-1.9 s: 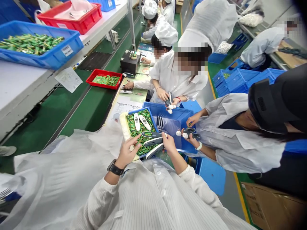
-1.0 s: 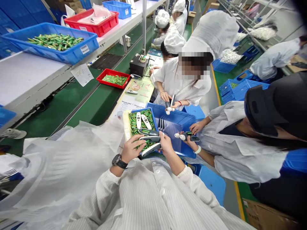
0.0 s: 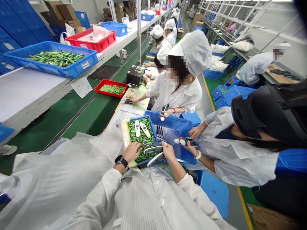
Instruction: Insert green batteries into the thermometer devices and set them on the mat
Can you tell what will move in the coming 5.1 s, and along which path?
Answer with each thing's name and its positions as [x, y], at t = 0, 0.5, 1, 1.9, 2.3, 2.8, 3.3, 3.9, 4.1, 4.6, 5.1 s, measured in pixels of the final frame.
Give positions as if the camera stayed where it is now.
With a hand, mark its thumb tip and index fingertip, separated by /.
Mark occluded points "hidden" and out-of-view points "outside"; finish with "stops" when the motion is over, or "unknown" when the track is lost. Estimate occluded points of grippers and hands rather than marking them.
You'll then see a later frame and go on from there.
bunch of three navy and white thermometers: [154, 152] [158, 151] [154, 150] [150, 148] [154, 150] [151, 152] [148, 154] [146, 162] [148, 161] [156, 156] [149, 142]
left hand: [142, 150]/[143, 147] [145, 151]/[146, 148] [148, 153]/[151, 150] [145, 141]/[147, 138] [149, 143]/[149, 139] [150, 145]/[151, 141] [146, 147]/[147, 144] [144, 153]/[145, 150] [139, 146]/[141, 149] [139, 141]/[139, 142] [144, 147]/[145, 146]
right hand: [161, 141]/[160, 147] [157, 135]/[160, 137] [151, 135]/[155, 136] [154, 135]/[154, 139] [163, 139]/[160, 145] [158, 141]/[157, 146] [155, 143]/[154, 148] [150, 147]/[151, 152] [154, 148]/[154, 153] [164, 143]/[164, 147] [154, 128]/[156, 130]

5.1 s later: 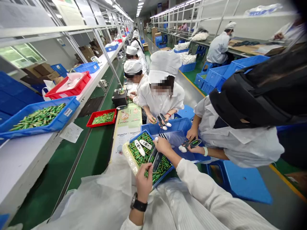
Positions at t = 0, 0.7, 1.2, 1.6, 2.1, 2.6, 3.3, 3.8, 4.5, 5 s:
bunch of three navy and white thermometers: [155, 158] [149, 157] [151, 157] [155, 158] [163, 157] [165, 157] [158, 164] [156, 164] [149, 168] [147, 165]
left hand: [151, 168]/[152, 165] [153, 174]/[155, 171] [153, 172]/[154, 168] [158, 171]/[151, 164] [158, 172]/[155, 169] [158, 166]/[156, 165] [161, 177]/[162, 173] [162, 176]/[162, 172] [153, 180]/[154, 172] [141, 182]/[138, 176]
right hand: [154, 141]/[157, 142] [150, 141]/[153, 143] [152, 139]/[155, 141] [157, 141]/[159, 142] [163, 142]/[166, 141] [164, 142]/[168, 141] [157, 148]/[160, 146] [153, 152]/[157, 150] [148, 153]/[152, 151] [144, 151]/[147, 150]

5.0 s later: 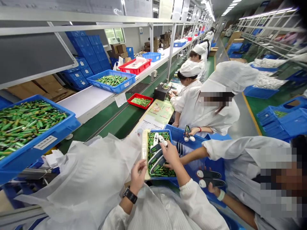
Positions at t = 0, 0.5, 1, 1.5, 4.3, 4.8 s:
bunch of three navy and white thermometers: [157, 157] [165, 172] [171, 172] [170, 171] [146, 124] [153, 115]
left hand: [146, 166]/[146, 159] [157, 149]/[154, 147] [162, 146]/[159, 144] [166, 147]/[163, 144] [138, 128]/[136, 124] [142, 129]/[141, 124]
right hand: [161, 144]/[164, 145] [167, 158]/[169, 160] [175, 159]/[177, 161] [174, 158]/[176, 160] [142, 129]/[143, 119] [150, 120]/[151, 111]

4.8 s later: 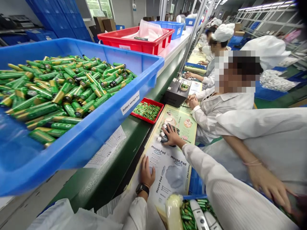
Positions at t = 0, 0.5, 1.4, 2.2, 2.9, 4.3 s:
bunch of three navy and white thermometers: [167, 134] [170, 123] [172, 128] [172, 128] [172, 128] hidden
pair of white thermometers: hidden hidden [202, 221] [161, 140] [163, 142] [166, 132]
right hand: [163, 144]/[163, 127] [164, 126]/[169, 114] outside/[213, 217] [168, 150]/[166, 140] [166, 145]/[169, 137] outside/[154, 220]

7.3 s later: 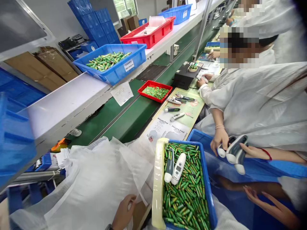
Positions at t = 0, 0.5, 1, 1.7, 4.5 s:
bunch of three navy and white thermometers: hidden hidden [214, 191] outside [153, 220]
left hand: [136, 200]/[138, 199] [136, 200]/[138, 198] [133, 188]/[134, 185] outside outside/[144, 222]

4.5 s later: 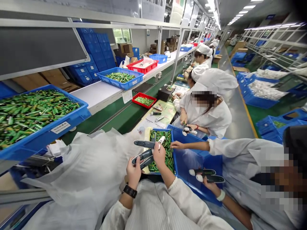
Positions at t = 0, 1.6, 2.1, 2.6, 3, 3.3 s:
bunch of three navy and white thermometers: [144, 154] hidden hidden [180, 170] [175, 169] [175, 167]

